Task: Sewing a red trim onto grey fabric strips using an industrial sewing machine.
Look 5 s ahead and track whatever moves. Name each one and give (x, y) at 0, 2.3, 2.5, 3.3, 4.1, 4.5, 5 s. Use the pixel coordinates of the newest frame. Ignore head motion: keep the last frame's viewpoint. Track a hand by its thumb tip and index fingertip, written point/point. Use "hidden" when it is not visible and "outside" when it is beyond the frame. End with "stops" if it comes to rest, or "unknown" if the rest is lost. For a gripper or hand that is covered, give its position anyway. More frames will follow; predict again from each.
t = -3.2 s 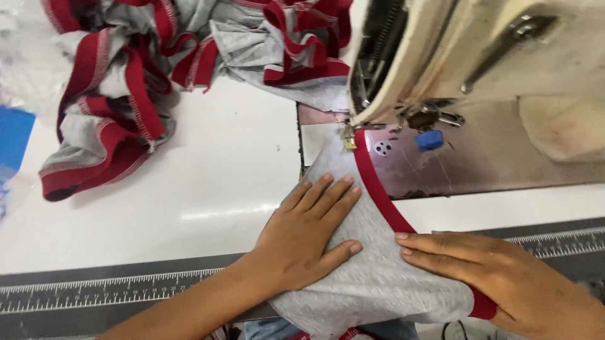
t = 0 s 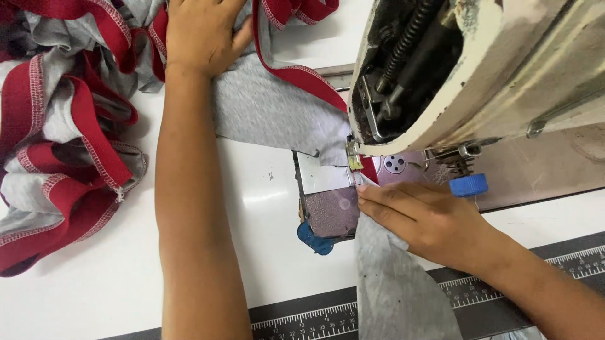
grey fabric piece with red trim: (345, 175) (380, 220) (347, 220) (340, 245) (353, 244) (350, 249) (346, 239)
right hand: (401, 199)/(361, 202) (393, 222)/(385, 224) (384, 234)/(381, 210) (387, 220)/(387, 222) (391, 226)/(389, 224) (387, 221)/(381, 216) (393, 201)/(366, 181)

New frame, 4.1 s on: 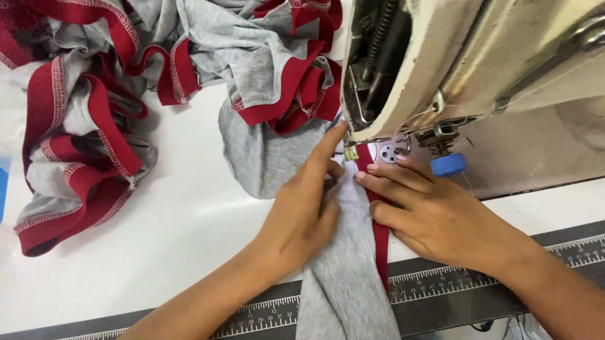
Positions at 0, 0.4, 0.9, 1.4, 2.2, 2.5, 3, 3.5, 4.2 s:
grey fabric piece with red trim: (345, 236) (342, 241) (340, 233) (336, 242) (329, 245) (322, 246) (314, 240) (314, 242) (318, 245)
left hand: (322, 201)/(340, 127) (334, 198)/(349, 172) (325, 180)/(339, 149) (360, 226)/(369, 175) (338, 237)/(347, 186) (331, 226)/(351, 180) (333, 231)/(345, 178) (326, 228)/(346, 182) (329, 231)/(347, 186)
right hand: (383, 220)/(381, 218) (379, 215)/(373, 210) (386, 196)/(359, 177) (377, 234)/(375, 211) (380, 248)/(366, 234) (362, 225)/(361, 230) (362, 237)/(355, 231) (344, 271)/(363, 259) (357, 228)/(353, 231)

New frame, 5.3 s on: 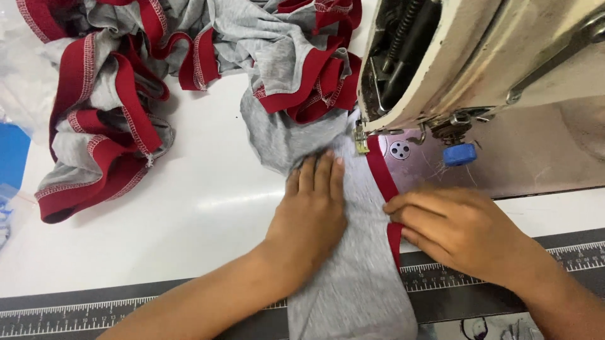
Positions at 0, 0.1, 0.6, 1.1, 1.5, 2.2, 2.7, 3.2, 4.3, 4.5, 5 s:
grey fabric piece with red trim: (350, 231) (347, 227) (321, 207) (327, 199) (340, 205) (345, 198) (334, 169) (327, 154) (324, 135) (321, 122) (310, 100)
left hand: (330, 196)/(337, 160) (328, 189)/(335, 150) (324, 154)/(329, 115) (367, 196)/(394, 177) (372, 220)/(376, 173) (357, 204)/(360, 158) (334, 157)/(340, 127) (322, 134)/(330, 107) (355, 170)/(333, 105) (350, 153)/(328, 90) (334, 126)/(308, 62)
right hand: (397, 227)/(398, 222) (394, 220)/(391, 213) (383, 184)/(367, 174) (370, 227)/(369, 199) (421, 252)/(400, 252) (426, 234)/(396, 227) (400, 187)/(381, 188) (391, 171)/(376, 167) (391, 204)/(379, 187) (379, 189)/(372, 174) (374, 181)/(367, 165)

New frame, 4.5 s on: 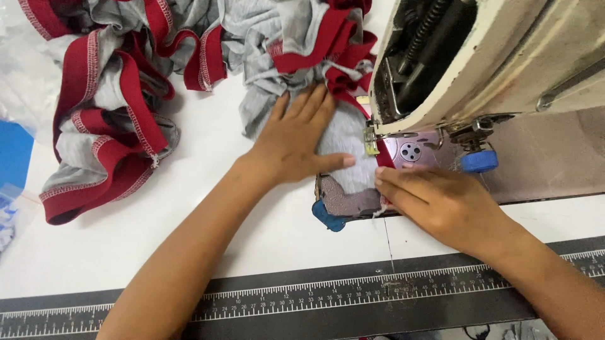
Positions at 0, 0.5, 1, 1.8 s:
grey fabric piece with red trim: (326, 127) (315, 104) (315, 100) (307, 98)
left hand: (356, 160)/(334, 93) (340, 131)/(313, 64) (339, 123)/(307, 63) (334, 120)/(304, 63)
right hand: (386, 197)/(379, 182) (381, 189)/(373, 173) (385, 198)/(377, 184) (473, 179)/(439, 148)

